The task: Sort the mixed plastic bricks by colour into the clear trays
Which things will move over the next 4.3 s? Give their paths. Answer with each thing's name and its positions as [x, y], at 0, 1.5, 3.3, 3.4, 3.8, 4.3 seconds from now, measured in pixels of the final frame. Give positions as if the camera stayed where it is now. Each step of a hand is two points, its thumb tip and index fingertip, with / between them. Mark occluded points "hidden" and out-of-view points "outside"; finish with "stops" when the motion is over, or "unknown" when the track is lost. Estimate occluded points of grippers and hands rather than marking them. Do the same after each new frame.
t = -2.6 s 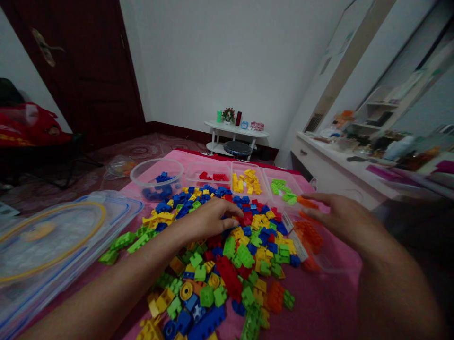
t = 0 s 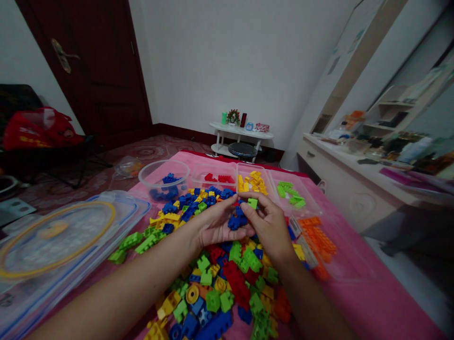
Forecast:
long red brick: [236, 282] [235, 284] [218, 167] [219, 169] [224, 175] [224, 175]
left hand: [240, 198]/[252, 211] [197, 221]/[205, 219] [220, 163]/[221, 163] unknown
right hand: [245, 205]/[241, 196] [254, 282]/[240, 278] [268, 194]/[263, 195] [269, 194]/[264, 196] [258, 208]/[254, 201] [252, 222]/[247, 197]

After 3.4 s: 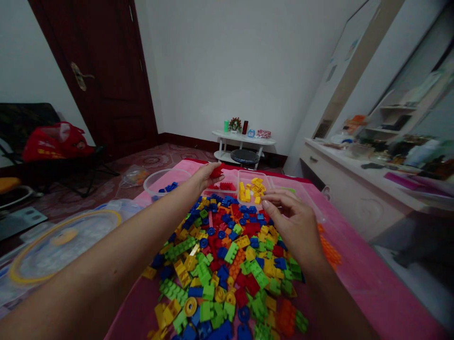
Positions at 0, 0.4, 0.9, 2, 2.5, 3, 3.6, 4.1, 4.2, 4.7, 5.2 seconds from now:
few small blue bricks: hidden hidden hidden [229, 226] [238, 207] [219, 192] hidden hidden hidden [228, 212] hidden
right hand: [267, 201]/[262, 203] [258, 216]/[255, 208] [253, 229]/[247, 204] [237, 236]/[231, 222] [244, 217]/[242, 203] [245, 216]/[244, 208] [232, 233]/[229, 219] [235, 233]/[230, 226] [239, 227]/[235, 221] [247, 209]/[245, 204] [247, 209]/[242, 211]

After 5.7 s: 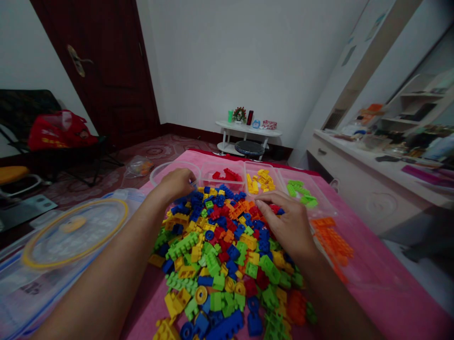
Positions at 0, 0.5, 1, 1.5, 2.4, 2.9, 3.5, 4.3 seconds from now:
orange studded brick: [244, 207] [250, 208] [254, 209] hidden hidden hidden hidden hidden
small orange brick: hidden hidden hidden hidden [248, 207] [248, 207] [265, 205] hidden
left hand: [191, 189]/[195, 186] [228, 206]/[240, 204] [237, 211]/[248, 205] [259, 235]/[273, 217] [245, 220]/[248, 223] [236, 214]/[238, 216] [236, 206]/[242, 204] [257, 239]/[260, 231]
right hand: [261, 202]/[255, 204] [247, 225]/[234, 206] [261, 215]/[257, 208] [333, 208]/[331, 202] [256, 222]/[251, 207] [242, 222]/[241, 214] [265, 208]/[256, 202] [270, 238]/[263, 220]

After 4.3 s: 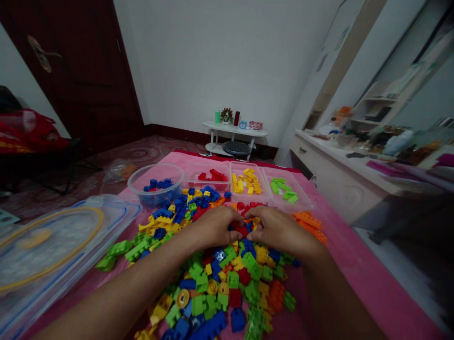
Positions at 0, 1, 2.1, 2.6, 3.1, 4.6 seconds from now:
handful of red bricks: hidden hidden hidden [211, 196] [225, 206] [204, 187]
left hand: [239, 236]/[243, 228] [210, 210]/[213, 213] [198, 240]/[207, 232] [224, 185]/[228, 190] [233, 192]/[234, 198] [213, 179]/[214, 176]
right hand: [251, 234]/[245, 218] [235, 228]/[238, 226] [227, 244]/[228, 239] [242, 217]/[237, 215] [242, 210]/[231, 207] [236, 205]/[232, 203]

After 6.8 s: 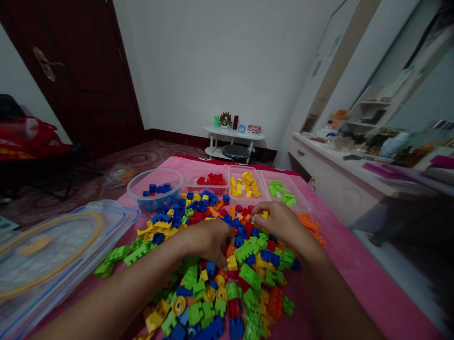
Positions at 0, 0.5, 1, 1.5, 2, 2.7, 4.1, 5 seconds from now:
pile of mixed plastic bricks: [213, 268] [213, 268] [213, 268] [213, 268] [213, 268] [213, 268] [221, 243] [227, 246]
few small yellow bricks: [264, 215] [256, 208] [258, 184] [244, 182] hidden hidden hidden hidden
long orange brick: [231, 248] [221, 227] [221, 226] [220, 222] [218, 199] [257, 194] hidden hidden
wide orange brick: hidden hidden [231, 211] [229, 209] [235, 206] [255, 207] hidden hidden
left hand: [225, 273]/[229, 255] [217, 216]/[221, 216] [218, 216]/[219, 220] [217, 233]/[221, 224] [217, 198]/[222, 187] [231, 201]/[235, 190] [180, 161]/[179, 152] [195, 172]/[196, 167]
right hand: [257, 217]/[254, 218] [253, 198]/[252, 200] [259, 168]/[256, 171] [231, 213]/[227, 203] [236, 205]/[238, 193] [249, 199]/[253, 189] [129, 297]/[132, 267] outside/[148, 321]

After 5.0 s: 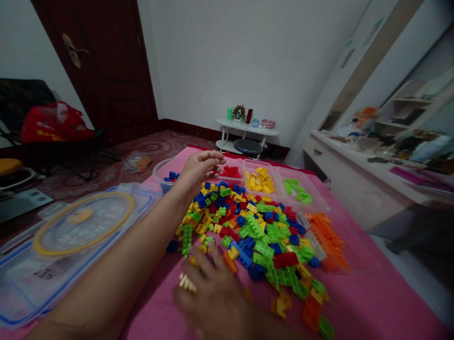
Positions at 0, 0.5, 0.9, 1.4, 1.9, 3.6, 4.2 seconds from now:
pile of mixed plastic bricks: [245, 236] [249, 241] [250, 229] [235, 234] stops
small green brick: hidden hidden hidden hidden hidden [265, 206] [250, 203]
left hand: [222, 162]/[221, 158] [259, 214]/[262, 198] [259, 221]/[263, 204] [239, 194]/[242, 195] [227, 227]/[231, 212] [227, 188]/[238, 189] [246, 207]/[244, 205]
right hand: [180, 309]/[176, 291] outside/[328, 297] [279, 289]/[279, 251] [249, 204]/[251, 215] [251, 226]/[249, 211] [270, 191]/[264, 191] [250, 208]/[248, 202]

